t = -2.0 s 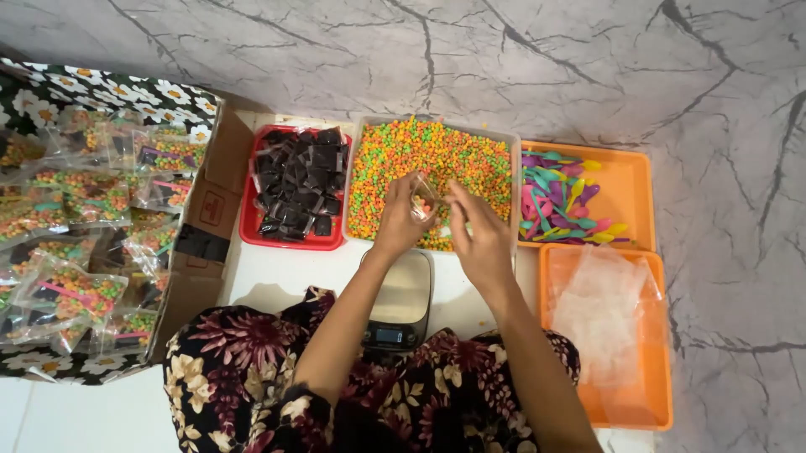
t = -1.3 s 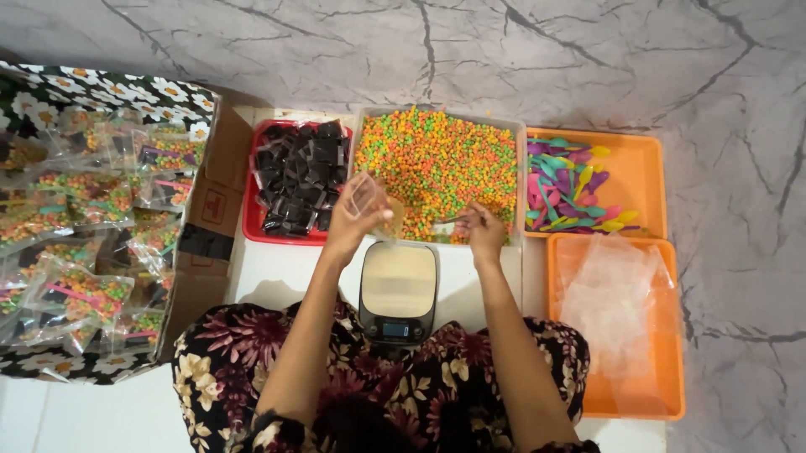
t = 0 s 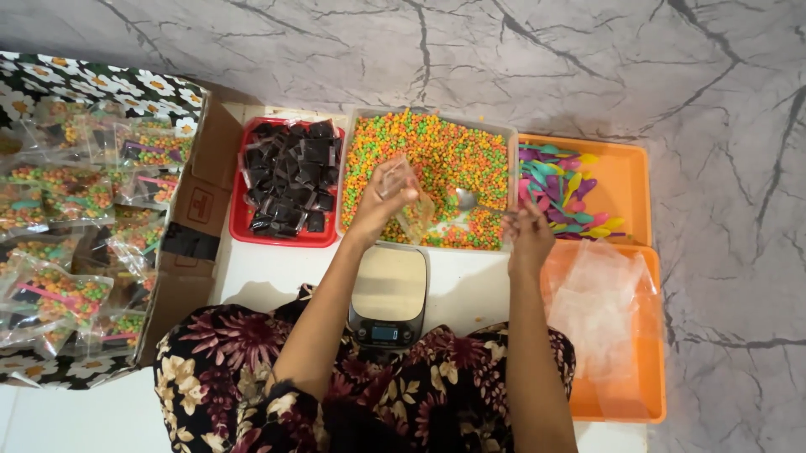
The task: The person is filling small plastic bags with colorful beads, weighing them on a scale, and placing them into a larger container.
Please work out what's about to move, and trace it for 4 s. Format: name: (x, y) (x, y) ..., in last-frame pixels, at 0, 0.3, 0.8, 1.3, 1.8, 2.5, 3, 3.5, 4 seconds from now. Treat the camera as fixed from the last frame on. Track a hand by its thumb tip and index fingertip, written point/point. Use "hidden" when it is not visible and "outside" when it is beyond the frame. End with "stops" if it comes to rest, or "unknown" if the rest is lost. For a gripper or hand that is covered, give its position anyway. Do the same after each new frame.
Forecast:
clear bag of beads with purple spoon: (408, 204) (392, 209) (383, 284) (387, 270) (379, 272) (379, 272) (379, 272) (367, 268) (258, 274)
metal spoon: (486, 208) (471, 221) (457, 218) stops
left hand: (417, 193)/(403, 161) (392, 198)/(398, 177) (388, 267)/(388, 265) (304, 286)/(295, 266) (312, 296)/(305, 292) (305, 292)/(297, 273) (316, 287)/(309, 269) (322, 282)/(318, 266) (284, 285)/(227, 246)
right hand: (525, 211)/(529, 200) (496, 227)/(519, 210) (401, 276)/(405, 259) (425, 272)/(434, 256) (433, 279)/(438, 268) (439, 271)/(440, 262) (423, 266)/(433, 260) (396, 268)/(398, 259) (262, 283)/(261, 276)

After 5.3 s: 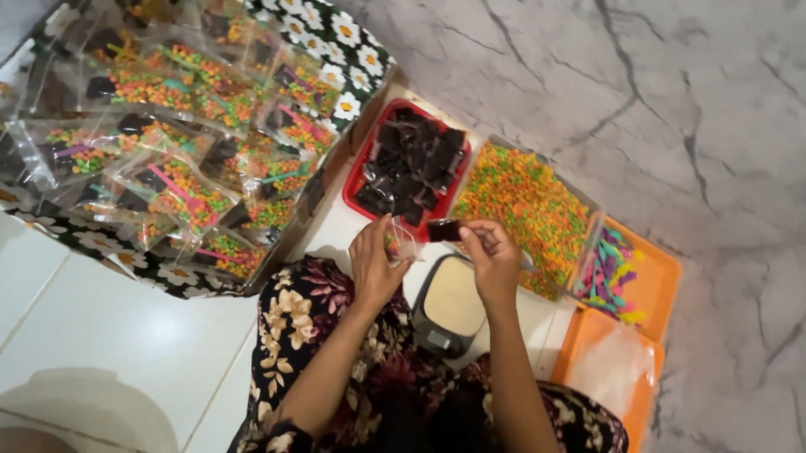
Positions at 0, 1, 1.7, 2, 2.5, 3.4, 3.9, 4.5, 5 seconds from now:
clear bag of beads with purple spoon: (399, 243) (449, 336) (478, 368) (484, 382) (475, 374) (470, 347) (260, 280) (60, 151) (74, 134)
dark brown sachet: (443, 230) hidden (522, 427) (539, 445) (524, 429) (515, 405) (239, 339) outside outside
left hand: (412, 262)/(390, 214) (466, 347)/(462, 299) (507, 388)/(506, 368) (518, 400)/(515, 382) (503, 387)/(499, 374) (491, 372)/(494, 361) (213, 321)/(202, 297) outside (146, 208)/(69, 183)
right hand: (463, 233)/(467, 227) (482, 359)/(459, 352) (513, 386)/(522, 361) (520, 388)/(542, 364) (508, 383)/(528, 371) (516, 363)/(547, 341) (494, 337)/(493, 325) (487, 332)/(488, 329) (487, 339)/(487, 332)

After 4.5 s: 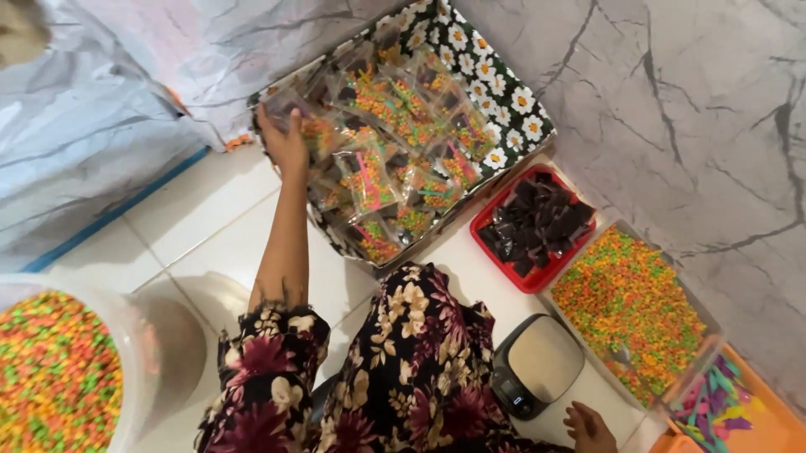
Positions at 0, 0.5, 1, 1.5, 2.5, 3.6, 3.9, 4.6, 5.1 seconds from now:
clear bag of beads with purple spoon: (306, 128) (325, 131) stops
dark brown sachet: (286, 122) (300, 111) hidden hidden hidden hidden hidden hidden hidden
clear bag for beads and teal spoon: hidden hidden hidden hidden outside (596, 449) (605, 447) (605, 432) (613, 422)
left hand: (294, 112)/(260, 104) (368, 175)/(336, 143) (505, 321)/(499, 289) (503, 342)/(507, 350) (575, 426)/(603, 409) (599, 450)/(625, 410) (606, 430)/(625, 385) outside/(613, 433) outside/(632, 416)
right hand: (574, 411)/(573, 409) (569, 419)/(570, 413) (636, 430)/(639, 424) outside outside (625, 438)/(631, 441) (626, 436)/(632, 443) outside (682, 439)/(691, 433)

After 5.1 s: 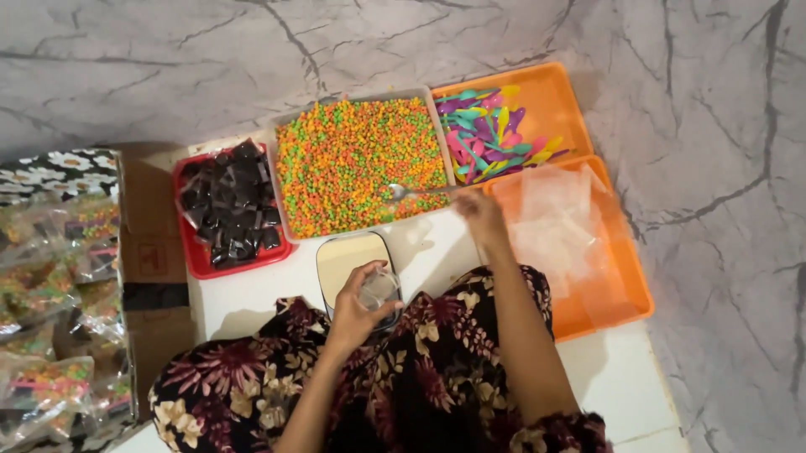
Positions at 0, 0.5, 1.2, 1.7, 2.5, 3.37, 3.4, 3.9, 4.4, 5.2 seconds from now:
metal spoon: (419, 191) (419, 191) (419, 191) (419, 191) (419, 193) (369, 175) (366, 170) (375, 149) (401, 177) (380, 139)
clear bag for beads and teal spoon: (377, 289) (407, 243) (408, 242) (370, 284) (312, 282) (306, 235) (306, 225) (346, 185) (295, 203) (327, 185)
small teal plastic spoon: hidden hidden (463, 165) (333, 288) (310, 286) hidden hidden hidden hidden hidden
left hand: (406, 305)/(385, 265) (441, 259)/(406, 215) (444, 260)/(415, 220) (387, 288)/(379, 255) (343, 287)/(311, 254) (341, 246)/(300, 208) (341, 241)/(300, 202) (364, 194)/(329, 156) (332, 207)/(284, 173) (356, 198)/(312, 158)
right hand: (452, 207)/(452, 196) (472, 154)/(470, 140) (479, 151)/(491, 128) (369, 275)/(372, 277) (453, 192)/(449, 189) (389, 161)/(388, 153) (393, 156)/(392, 148) (398, 123)/(395, 107) (414, 165)/(408, 151) (417, 114)/(414, 98)

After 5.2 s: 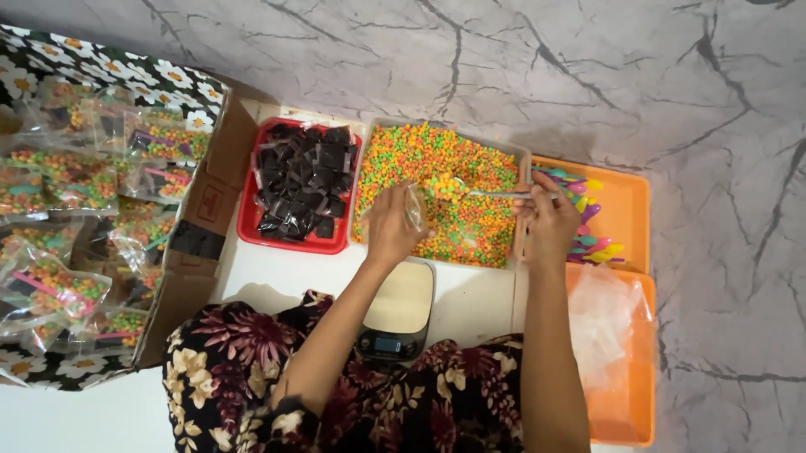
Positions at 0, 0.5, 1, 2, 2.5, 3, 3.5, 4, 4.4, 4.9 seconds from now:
metal spoon: (482, 193) (461, 204) (459, 217) (492, 211) (454, 228) stops
clear bag for beads and teal spoon: (413, 211) (420, 209) (371, 210) (411, 205) (409, 251) (388, 327) (391, 310) (380, 316) stops
small teal plastic spoon: hidden hidden hidden hidden (403, 250) (393, 302) (397, 294) (388, 300) stops
left hand: (434, 236)/(412, 181) (436, 235)/(419, 185) (401, 233)/(377, 181) (435, 227)/(409, 181) (415, 235)/(409, 200) (377, 263)/(389, 230) (316, 309)/(305, 284) (316, 316)/(312, 314) (313, 312)/(303, 329) (311, 318)/(304, 335)
right hand: (535, 190)/(538, 174) (482, 219)/(483, 197) (483, 218)/(484, 208) (523, 224)/(531, 207) (486, 241)/(507, 216) (426, 272)/(430, 264) (433, 293)/(435, 283) (429, 297)/(451, 281) (443, 297)/(459, 285) (438, 298)/(447, 286)

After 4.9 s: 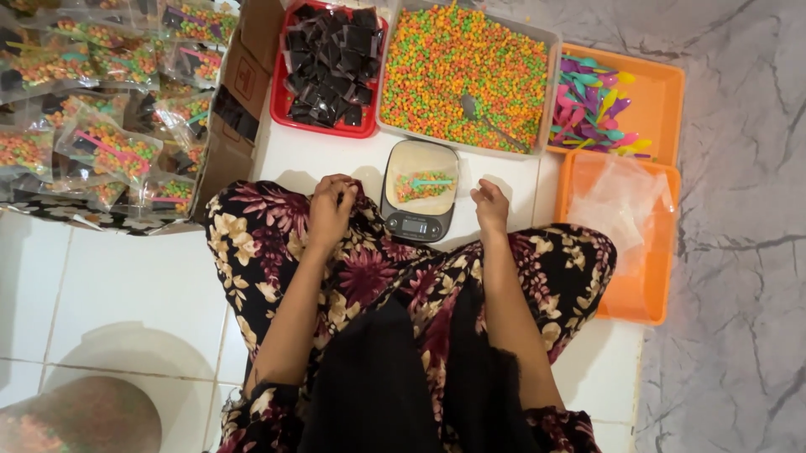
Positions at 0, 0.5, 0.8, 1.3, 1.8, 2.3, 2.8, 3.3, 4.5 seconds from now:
clear bag for beads and teal spoon: (426, 186) (422, 173) (377, 129) outside (282, 4) (321, 32) (389, 134) (431, 206) (430, 254)
small teal plastic spoon: (428, 184) (426, 177) (393, 146) (352, 46) (325, 53) hidden hidden hidden hidden
dark brown sachet: hidden hidden hidden hidden hidden (308, 64) (406, 136) (427, 172) hidden
left hand: (356, 188)/(349, 205) (365, 177)/(361, 168) (365, 166)/(357, 137) (303, 91)/(297, 79) (307, 76)/(309, 73) (315, 59)/(313, 60) (395, 125)/(398, 123) (418, 154)/(423, 153) (425, 220)/(422, 179)
right hand: (472, 189)/(481, 180) (459, 184)/(466, 182) (425, 158)/(426, 154) (404, 84)/(407, 78) (377, 87)/(379, 81) (389, 103)/(386, 94) (423, 163)/(416, 158) (444, 202)/(440, 202) (447, 222)/(439, 230)

